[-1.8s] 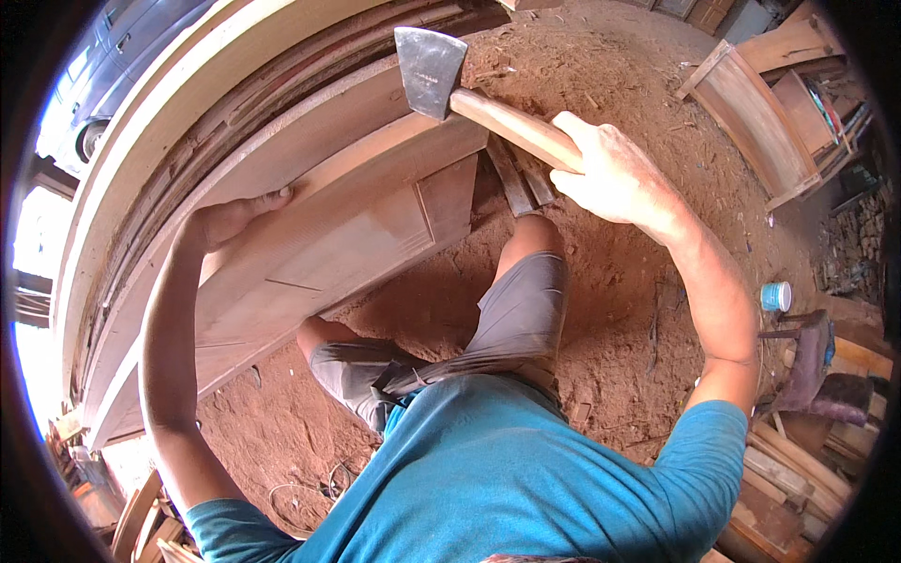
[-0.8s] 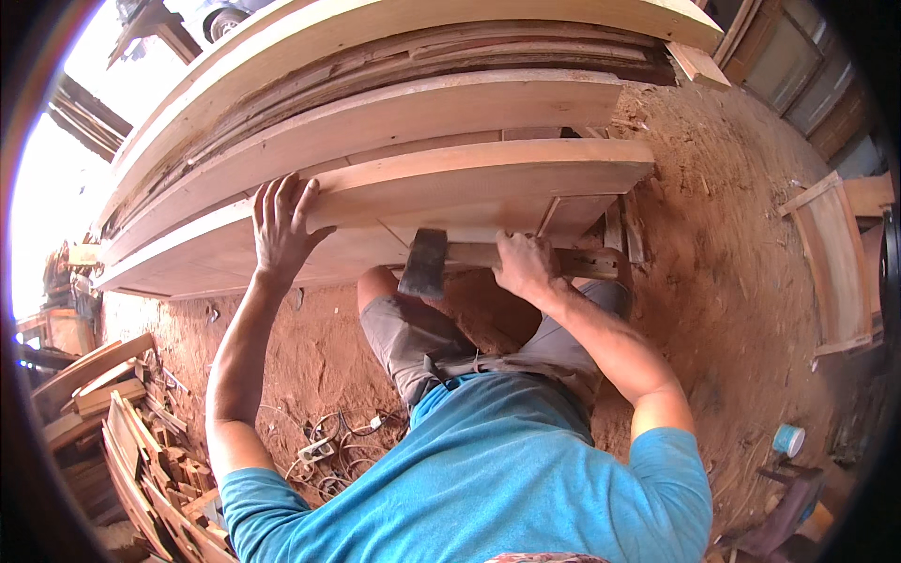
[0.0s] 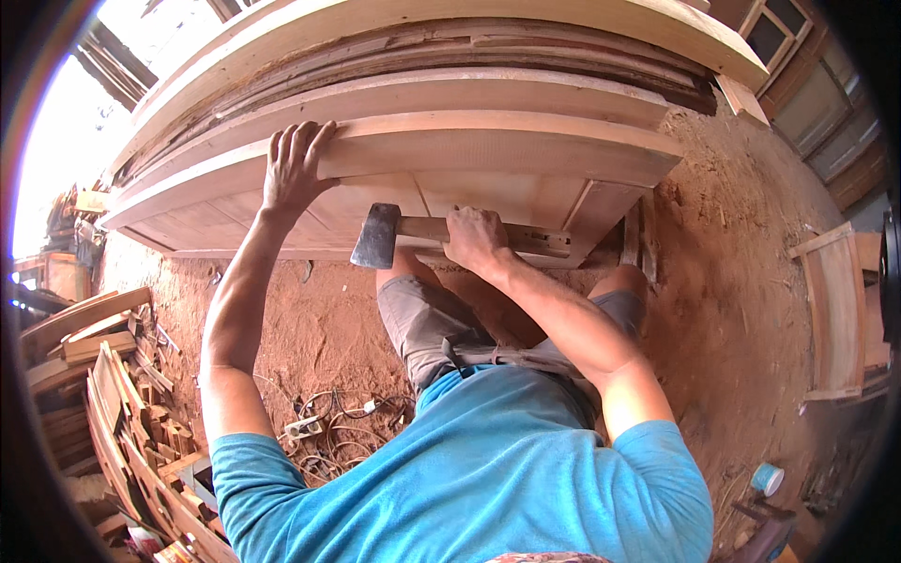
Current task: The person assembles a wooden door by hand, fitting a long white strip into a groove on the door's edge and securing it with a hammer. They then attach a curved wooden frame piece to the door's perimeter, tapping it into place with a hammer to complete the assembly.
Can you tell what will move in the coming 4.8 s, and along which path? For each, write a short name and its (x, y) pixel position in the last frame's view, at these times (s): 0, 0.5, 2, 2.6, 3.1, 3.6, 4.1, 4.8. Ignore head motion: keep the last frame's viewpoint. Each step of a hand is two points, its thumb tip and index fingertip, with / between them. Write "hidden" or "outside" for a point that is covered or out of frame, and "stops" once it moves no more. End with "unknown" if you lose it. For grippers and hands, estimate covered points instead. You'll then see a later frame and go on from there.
hatchet with wooden handle: (434, 229) (432, 217) (558, 121) (693, 177) (706, 226) (666, 230) (677, 225) (678, 232)
paneled wooden door: (387, 186) (384, 177) (397, 183) (429, 186) stops
right hand: (451, 241)/(458, 224) (450, 227)/(461, 212) (561, 143)/(592, 139) (680, 185)/(696, 199) (706, 215)/(688, 222) (661, 223)/(649, 234) (674, 216)/(660, 230) (674, 225)/(661, 238)

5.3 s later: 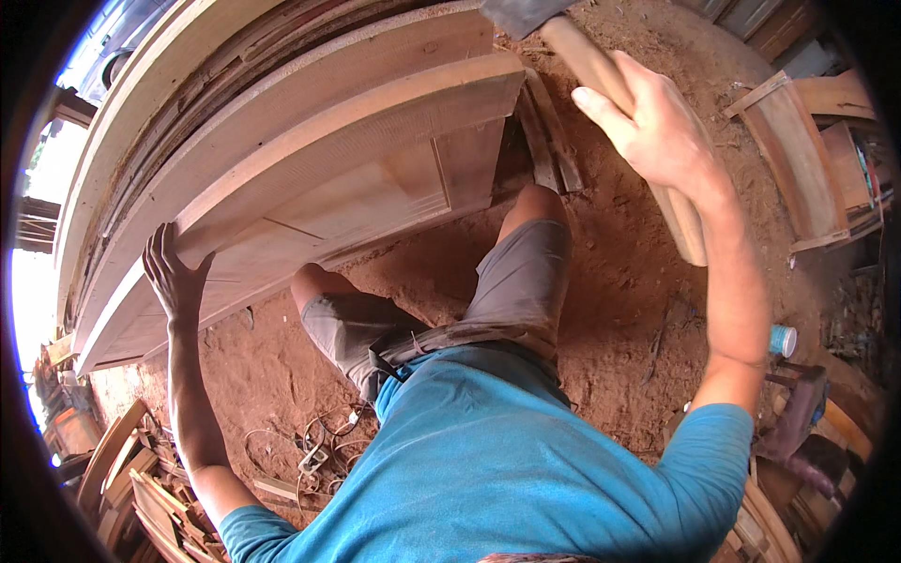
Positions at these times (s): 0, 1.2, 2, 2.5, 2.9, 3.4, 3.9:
hatchet with wooden handle: (594, 73) (580, 54) (565, 93) (582, 187) (560, 212) (531, 212) (273, 195)
paneled wooden door: (293, 215) (292, 207) (299, 184) (255, 232) (251, 273) (199, 269) (147, 320)
left hand: (205, 253)/(168, 223) (432, 125)/(441, 126) (434, 139)/(436, 119) (297, 237)/(289, 203) (312, 280)/(306, 237) (320, 257)/(310, 234) (134, 318)/(160, 335)
right hand: (580, 92)/(603, 88) (576, 84)/(607, 80) (570, 116)/(594, 96) (559, 193)/(570, 207) (562, 222)/(586, 240) (504, 216)/(541, 244) (253, 197)/(295, 233)

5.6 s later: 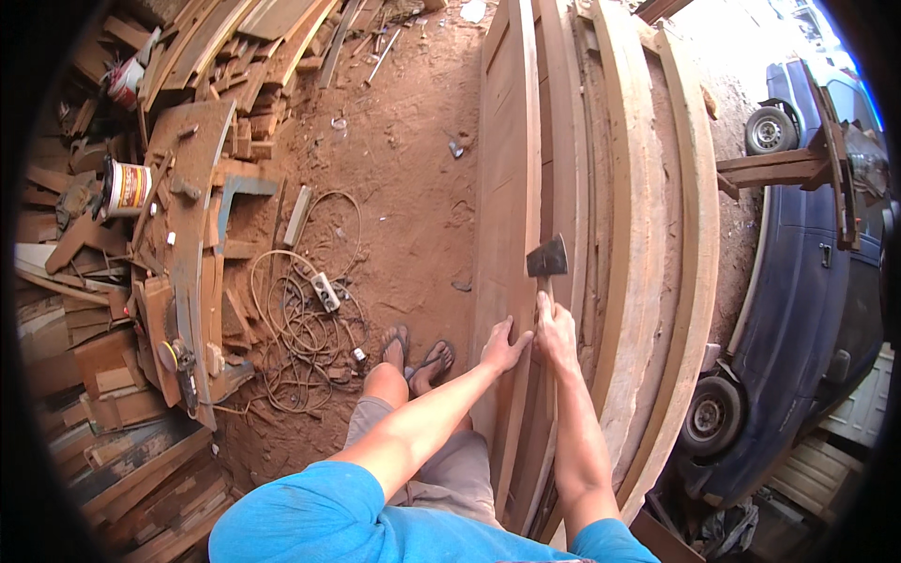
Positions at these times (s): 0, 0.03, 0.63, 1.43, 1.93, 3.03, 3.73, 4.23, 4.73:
hatchet with wooden handle: (546, 286) (549, 285) (582, 125) (569, 21) (566, 30) outside (518, 7) (517, 11) outside
paneled wooden door: (510, 225) (511, 229) (529, 169) (538, 146) stops
left hand: (533, 341)/(506, 315) (534, 336)/(508, 312) (572, 159)/(534, 149) (576, 158)/(540, 147) (539, 82)/(508, 72) (572, 29)/(542, 31) unknown
right hand: (545, 296)/(543, 319) (548, 297)/(544, 321) (574, 127)/(567, 146) (561, 16)/(558, 33) (561, 26)/(557, 40) outside (519, 5)/(518, 10) (519, 8)/(519, 13) outside

